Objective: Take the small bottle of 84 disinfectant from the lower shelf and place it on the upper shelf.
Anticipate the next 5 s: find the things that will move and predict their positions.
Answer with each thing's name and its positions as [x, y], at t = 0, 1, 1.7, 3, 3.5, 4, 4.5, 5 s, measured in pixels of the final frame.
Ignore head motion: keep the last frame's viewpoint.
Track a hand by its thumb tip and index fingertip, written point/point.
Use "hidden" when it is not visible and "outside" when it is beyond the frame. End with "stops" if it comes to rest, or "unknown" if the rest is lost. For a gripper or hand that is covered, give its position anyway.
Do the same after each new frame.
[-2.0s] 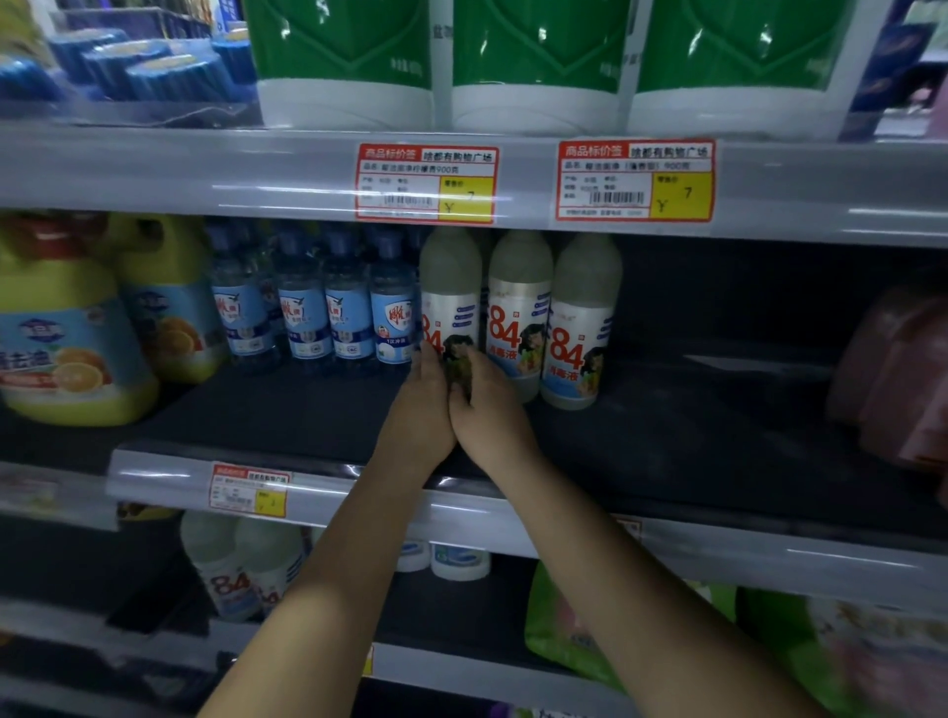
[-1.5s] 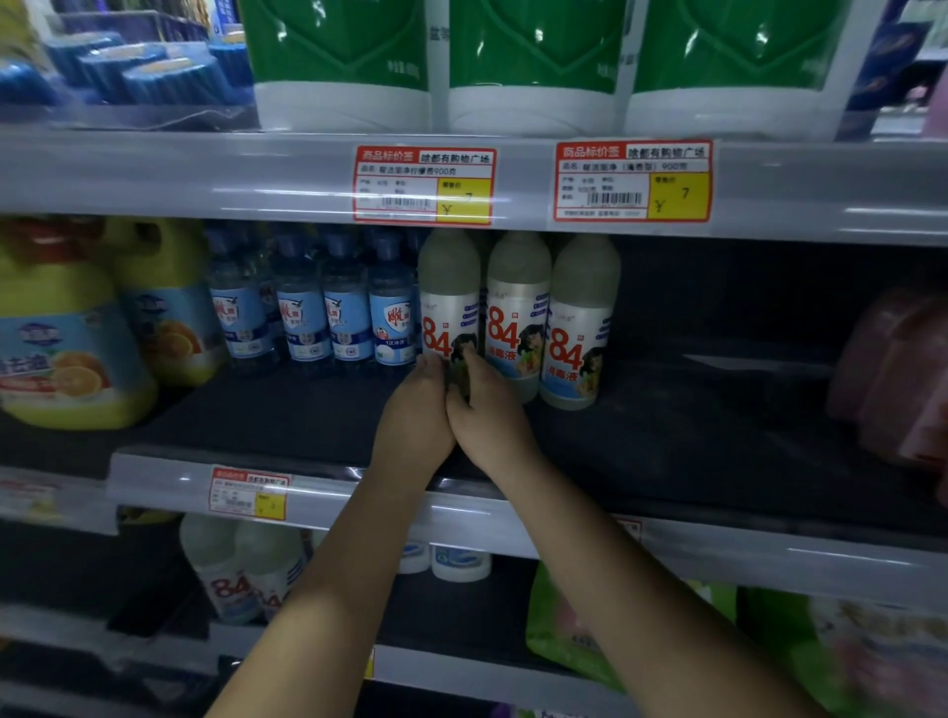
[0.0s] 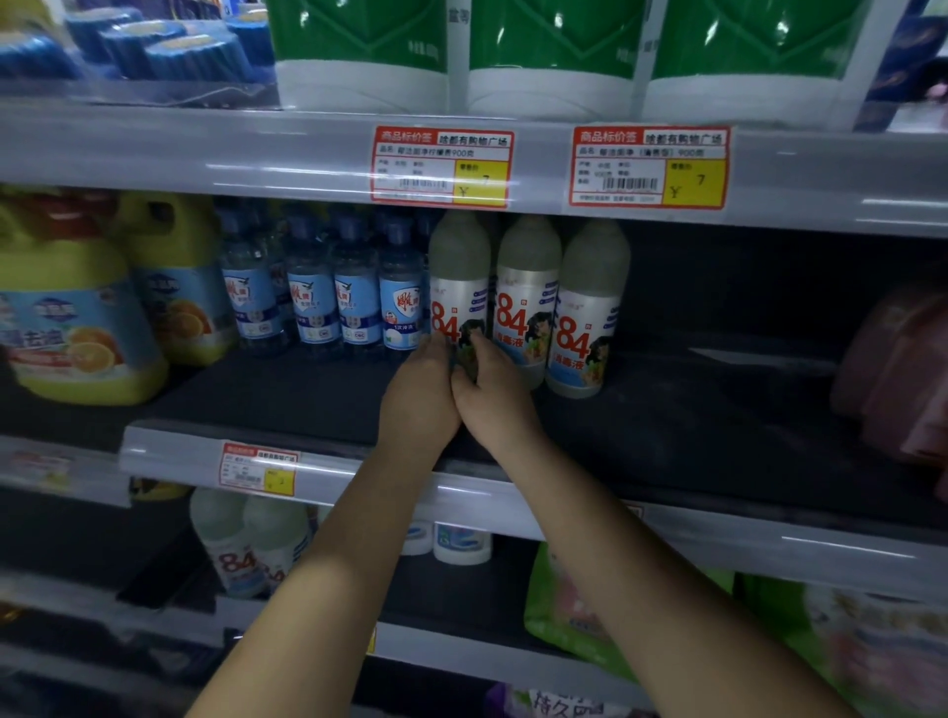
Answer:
small red-capped 84 disinfectant bottle: hidden [342, 551] [345, 541] [230, 561] [248, 434] [475, 355] [539, 337] [535, 327]
left hand: [460, 360]/[457, 347] [330, 558]/[314, 523] [345, 542]/[320, 497] [261, 576]/[227, 516] [304, 451]/[242, 360] [493, 377]/[461, 312] [545, 334]/[536, 281] [556, 390]/[530, 326]
right hand: [452, 359]/[468, 317] [360, 552]/[347, 517] [341, 539]/[357, 503] [192, 594]/[192, 494] [183, 447]/[187, 303] [448, 369]/[456, 275] [505, 314]/[534, 271] [499, 337]/[543, 301]

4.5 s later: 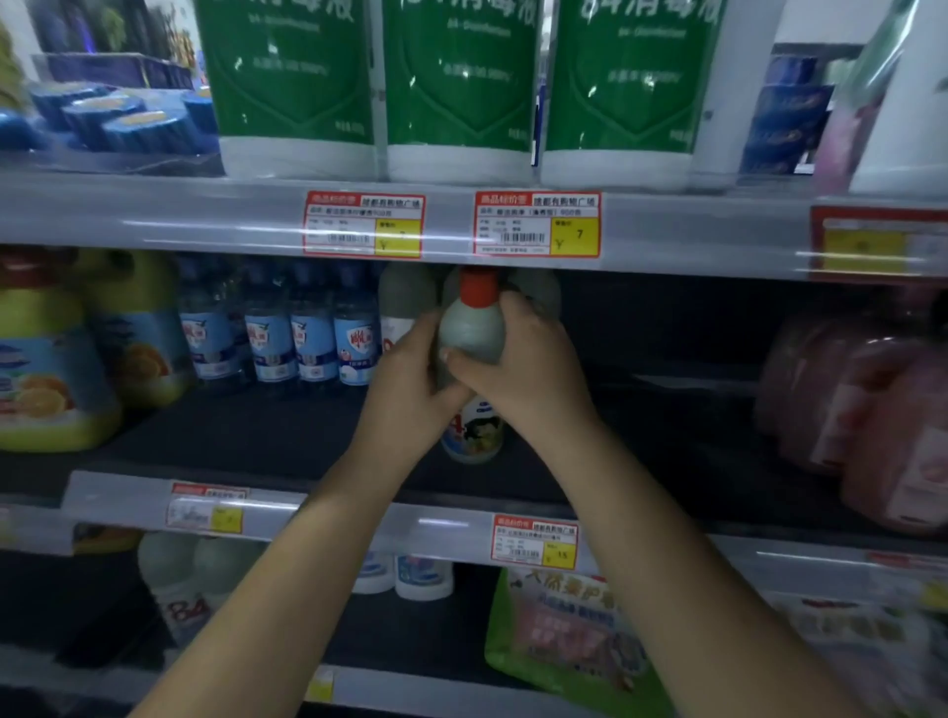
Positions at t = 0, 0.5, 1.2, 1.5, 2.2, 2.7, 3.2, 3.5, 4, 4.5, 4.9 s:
small red-capped 84 disinfectant bottle: [472, 370] [475, 362] [501, 366] [516, 367] [520, 364] stops
small red-capped 84 disinfectant bottle: [222, 570] [222, 570] [222, 570] [222, 570] [222, 570] [222, 570] [222, 570] [222, 570] [222, 570] [226, 575] [253, 570]
left hand: [478, 368]/[469, 320] [498, 419]/[471, 360] [502, 444]/[503, 385] [509, 448]/[510, 380] [499, 438]/[502, 400] [498, 436]/[503, 417] [504, 438]/[504, 405] [450, 462]/[445, 409] [238, 557]/[232, 529] [250, 559]/[209, 537] [278, 561]/[219, 539]
right hand: [438, 351]/[465, 311] [441, 371]/[483, 337] [468, 422]/[514, 374] [481, 417]/[530, 370] [485, 408]/[542, 369] [487, 406]/[544, 371] [495, 393]/[563, 355] [453, 426]/[486, 368] [261, 577]/[248, 567] [247, 600]/[222, 521] [278, 591]/[271, 532]

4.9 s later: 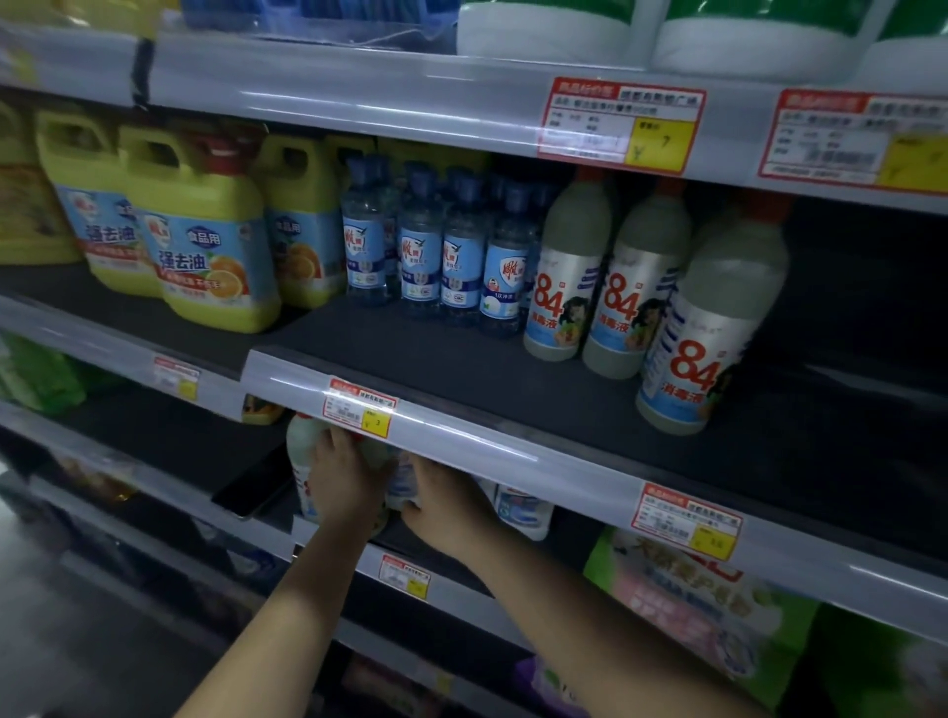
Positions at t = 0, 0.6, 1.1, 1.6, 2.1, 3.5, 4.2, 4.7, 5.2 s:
small red-capped 84 disinfectant bottle: [376, 471] [377, 482] [367, 493] [398, 398] [559, 282] [606, 308] [620, 310] [629, 308] [628, 306]
left hand: [398, 469]/[350, 436] [401, 494]/[359, 444] [392, 512]/[364, 458] [448, 447]/[404, 358] [615, 346]/[568, 251] [606, 373]/[592, 313] [613, 382]/[615, 326] [615, 382]/[614, 333] [613, 386]/[606, 333]
right hand: [402, 496]/[401, 442] [403, 520]/[401, 465] [406, 529]/[404, 492] [378, 504]/[427, 425] [507, 372]/[563, 296] [571, 371]/[647, 308] [612, 387]/[647, 326] [615, 396]/[644, 328] [607, 400]/[635, 326]

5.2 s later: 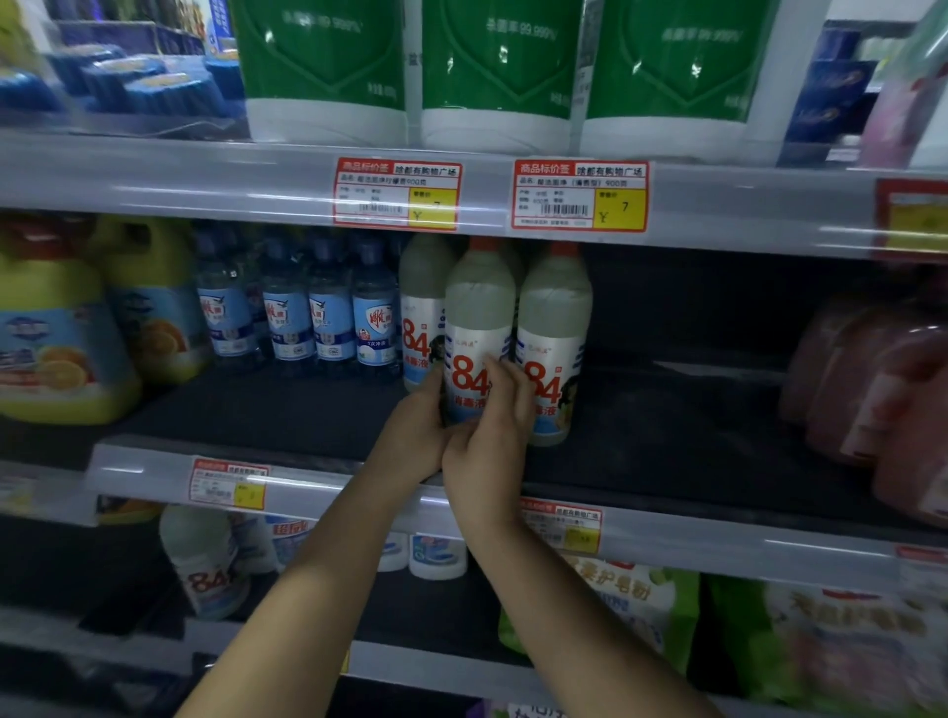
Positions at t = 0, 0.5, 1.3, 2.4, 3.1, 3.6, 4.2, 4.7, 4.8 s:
small red-capped 84 disinfectant bottle: [204, 560] [204, 560] [204, 560] [203, 555] [146, 550] [194, 406] [365, 341] [377, 335] [388, 337]
left hand: [482, 412]/[471, 364] [483, 413]/[474, 363] [233, 519]/[246, 496] [246, 512]/[185, 502] [194, 530]/[132, 502] [251, 407]/[178, 343] [403, 353]/[354, 281] [411, 391]/[382, 338] [415, 394]/[388, 342]
right hand: [475, 427]/[488, 355] [476, 425]/[476, 364] [288, 552]/[256, 515] [259, 579]/[237, 526] [152, 624]/[204, 508] [221, 477]/[271, 399] [357, 402]/[386, 348] [381, 405]/[418, 332] [385, 407]/[427, 334]

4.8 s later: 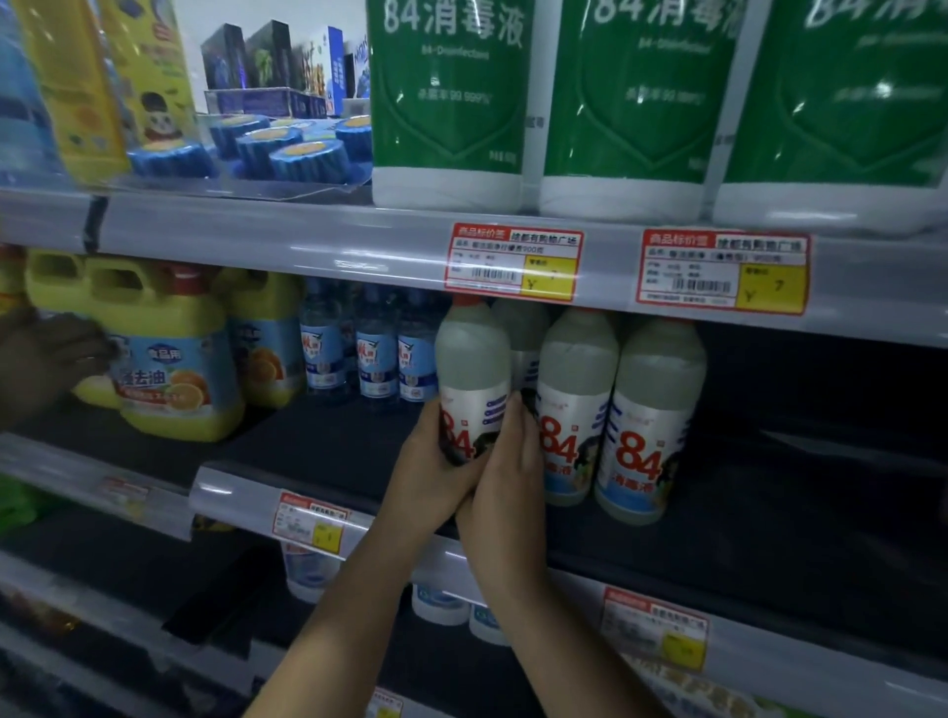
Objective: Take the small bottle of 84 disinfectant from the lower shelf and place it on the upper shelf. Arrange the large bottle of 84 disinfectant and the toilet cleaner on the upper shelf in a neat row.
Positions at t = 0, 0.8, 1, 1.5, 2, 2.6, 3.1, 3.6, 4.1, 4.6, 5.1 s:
small red-capped 84 disinfectant bottle: [474, 389] [488, 389] [492, 388] [497, 387] [497, 384] [507, 453] stops
large white and green 84 disinfectant bottle: [840, 96] [840, 96] [840, 96] [840, 96] [840, 96] [840, 96] [840, 96] outside outside hidden hidden
left hand: [496, 451]/[472, 393] [478, 456]/[471, 407] [482, 454]/[474, 412] [487, 444]/[478, 407] [485, 441]/[463, 394] [551, 279]/[559, 239] [919, 83]/outside outside outside outside outside
right hand: [464, 459]/[515, 390] [478, 456]/[499, 390] [483, 455]/[500, 391] [489, 456]/[500, 393] [487, 456]/[490, 396] [651, 286]/[634, 153] outside outside [916, 16]/outside unknown

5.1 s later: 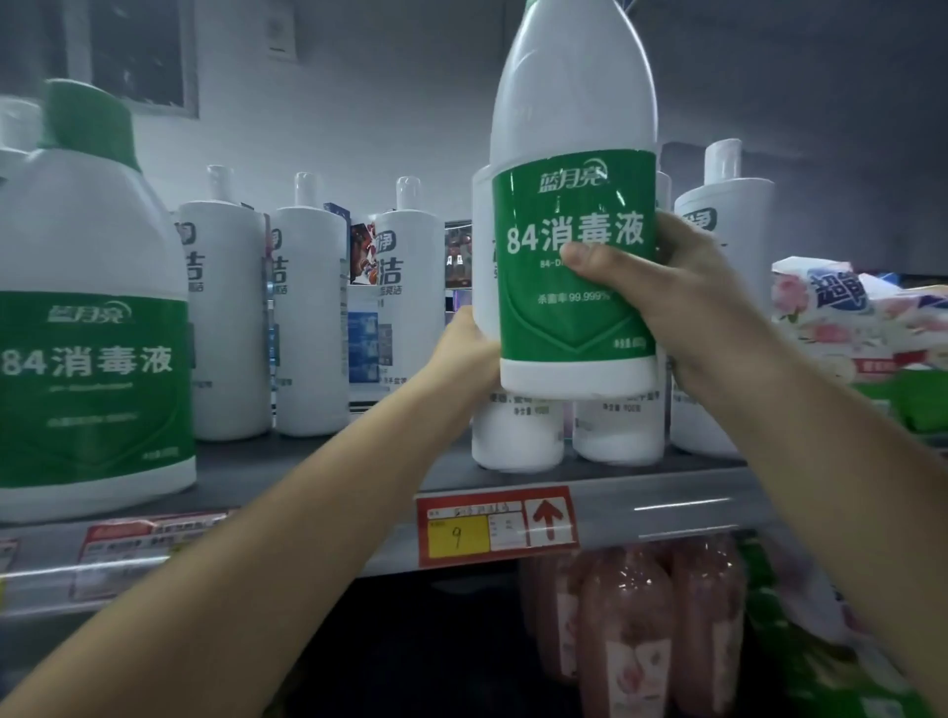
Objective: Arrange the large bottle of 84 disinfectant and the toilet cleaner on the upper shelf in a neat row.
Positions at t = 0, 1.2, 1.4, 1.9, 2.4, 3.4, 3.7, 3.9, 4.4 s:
large white and green 84 disinfectant bottle: [575, 192] [514, 257] [537, 251] [552, 268] [496, 284] [470, 320] [465, 318] stops
white toilet cleaner bottle: [504, 318] [273, 287] [269, 276] stops
white toilet cleaner bottle: [409, 289] [409, 289] [409, 289] [409, 308] [396, 301] [376, 297] [372, 294] [363, 295] [360, 294]
left hand: [544, 326]/[545, 317] [406, 287]/[361, 185] [442, 301]/[399, 234] [448, 300]/[382, 295] [433, 292]/[370, 279] [426, 288]/[352, 263] [417, 285]/[347, 263] [407, 282]/[334, 262] [408, 284]/[311, 244]
right hand: [555, 254]/[567, 219] [495, 325]/[513, 289] [526, 327]/[536, 286] [537, 342]/[550, 301] [467, 347]/[492, 315] [449, 369]/[458, 351] [446, 362]/[465, 346] [448, 359]/[457, 354] [464, 316]/[504, 268]

